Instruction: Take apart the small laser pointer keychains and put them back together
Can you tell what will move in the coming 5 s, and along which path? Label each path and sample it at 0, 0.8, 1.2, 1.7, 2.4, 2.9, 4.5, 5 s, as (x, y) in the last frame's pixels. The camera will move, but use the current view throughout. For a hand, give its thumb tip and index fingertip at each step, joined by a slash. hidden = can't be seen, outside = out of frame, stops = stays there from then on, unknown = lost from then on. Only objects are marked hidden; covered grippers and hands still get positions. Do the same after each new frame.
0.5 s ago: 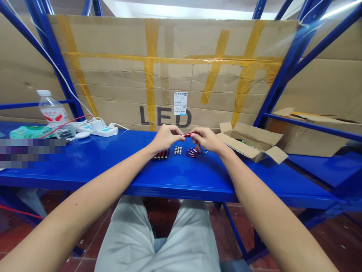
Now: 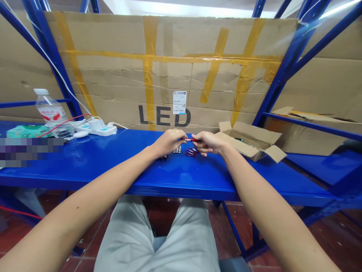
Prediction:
red laser pointer body: (193, 141) (191, 133) (189, 138) (189, 137) (189, 135) (194, 133) (186, 134) (186, 134)
small open cardboard box of laser pointers: (250, 142) (250, 142) (250, 142) (250, 142) (250, 142) (250, 142) (240, 132) (240, 133)
silver pointer end cap: (187, 140) (185, 135) (183, 138) (183, 137) (180, 134) hidden hidden hidden
left hand: (185, 141)/(185, 142) (185, 138)/(184, 137) (185, 139)/(183, 140) (184, 138)/(183, 139) (181, 137)/(178, 137) (165, 139)/(166, 138) (168, 141)/(172, 141) (166, 142)/(168, 143)
right hand: (190, 135)/(196, 142) (189, 132)/(193, 135) (187, 133)/(199, 141) (187, 132)/(192, 140) (189, 135)/(187, 134) (193, 133)/(191, 131) (239, 149)/(244, 150) (240, 149)/(239, 149)

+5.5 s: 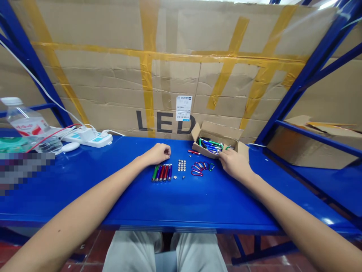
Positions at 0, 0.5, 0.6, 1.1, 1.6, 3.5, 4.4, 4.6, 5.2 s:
small open cardboard box of laser pointers: (218, 145) (203, 140) (200, 139) (192, 137) (192, 136) (195, 140) stops
left hand: (167, 157)/(170, 157) (168, 157)/(168, 157) (167, 157)/(168, 157) (170, 155)/(171, 156) (170, 155)/(169, 156) (187, 139)/(187, 139) (183, 139)/(185, 141) (184, 135)/(185, 137) (186, 137)/(186, 138)
right hand: (221, 157)/(220, 159) (209, 154)/(208, 157) (206, 153)/(205, 156) (199, 150)/(197, 152) (204, 148)/(201, 147) (207, 147)/(203, 150) stops

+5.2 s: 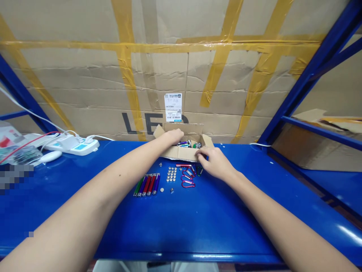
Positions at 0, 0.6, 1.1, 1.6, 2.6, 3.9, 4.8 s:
red laser pointer body: (183, 165) (183, 165) (181, 166) (178, 167) (192, 161) (192, 161) (179, 180)
small open cardboard box of laser pointers: (184, 146) (177, 151) (174, 160) stops
silver button battery: (162, 190) (162, 190) (162, 190) (162, 190) (162, 190) (163, 190) (177, 175)
left hand: (179, 139)/(179, 140) (155, 153)/(159, 153) (151, 168)/(153, 170) (151, 168)/(154, 167) (158, 163)/(159, 162) (162, 192)/(160, 192) (177, 179)/(179, 178)
right hand: (200, 155)/(195, 158) (197, 154)/(192, 156) (184, 164)/(182, 164) (184, 166)/(181, 166) (191, 161)/(193, 157) (190, 162)/(190, 158) (176, 179)/(176, 175)

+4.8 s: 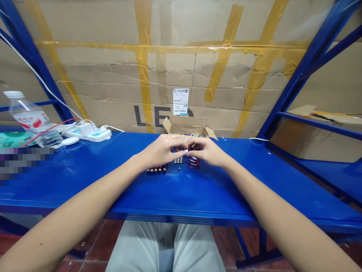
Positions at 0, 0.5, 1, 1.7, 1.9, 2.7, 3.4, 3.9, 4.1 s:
left hand: (186, 152)/(188, 152) (188, 153)/(189, 153) (188, 152)/(188, 150) (188, 150)/(189, 150) (188, 150)/(189, 150) (184, 150)/(185, 153) (189, 144)/(192, 145) (185, 151)/(185, 153) (180, 168)/(179, 171)
right hand: (186, 154)/(185, 152) (187, 153)/(186, 151) (190, 149)/(187, 150) (189, 147)/(188, 146) (189, 147)/(189, 145) (191, 146)/(195, 140) (194, 149)/(192, 146) stops

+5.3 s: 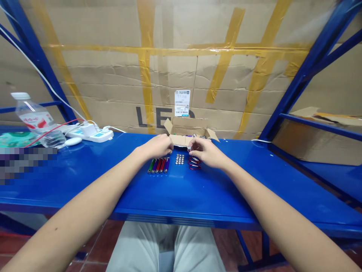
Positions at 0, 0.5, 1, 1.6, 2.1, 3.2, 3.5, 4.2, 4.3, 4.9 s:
red laser pointer body: (190, 147) (189, 143) (193, 143) (192, 146) (195, 145) (193, 148) (198, 151) (199, 145) (210, 136) (212, 137)
left hand: (169, 150)/(170, 153) (184, 139)/(186, 140) (189, 142)/(188, 145) (188, 146)/(190, 147) (188, 144)/(188, 145) (189, 145)/(191, 146) (191, 146)/(195, 148) (190, 132)/(191, 133) (195, 128)/(195, 129) (182, 128)/(182, 130)
right hand: (190, 153)/(190, 149) (190, 149)/(189, 147) (191, 146)/(190, 144) (190, 147)/(190, 152) (191, 145)/(194, 147) (192, 146)/(195, 148) (194, 149)/(197, 151) (199, 141)/(199, 143) (209, 133)/(209, 136) (209, 133)/(209, 134)

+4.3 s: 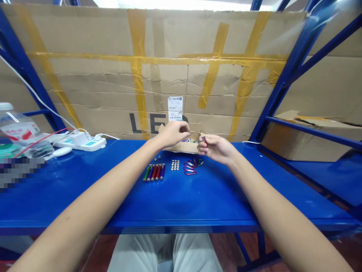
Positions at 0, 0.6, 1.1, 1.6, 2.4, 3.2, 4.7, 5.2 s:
red laser pointer body: (204, 142) (206, 142) (190, 156) (184, 154) (184, 154) (182, 156) (188, 153) (183, 157)
silver pointer end cap: (159, 158) (159, 158) (160, 157) (180, 153) (179, 155) (177, 156) (181, 153) (180, 157)
left hand: (189, 134)/(189, 135) (176, 134)/(177, 136) (160, 157)/(160, 158) (182, 154)/(188, 152) (180, 156)/(181, 157) (179, 156)/(179, 159) (181, 152)/(179, 158) (178, 156)/(179, 161)
right hand: (202, 140)/(202, 142) (203, 139)/(203, 140) (185, 151)/(187, 153) (182, 151)/(185, 158) (184, 155)/(183, 157) (183, 156)/(180, 158) (186, 154)/(185, 156) (182, 156)/(185, 162)

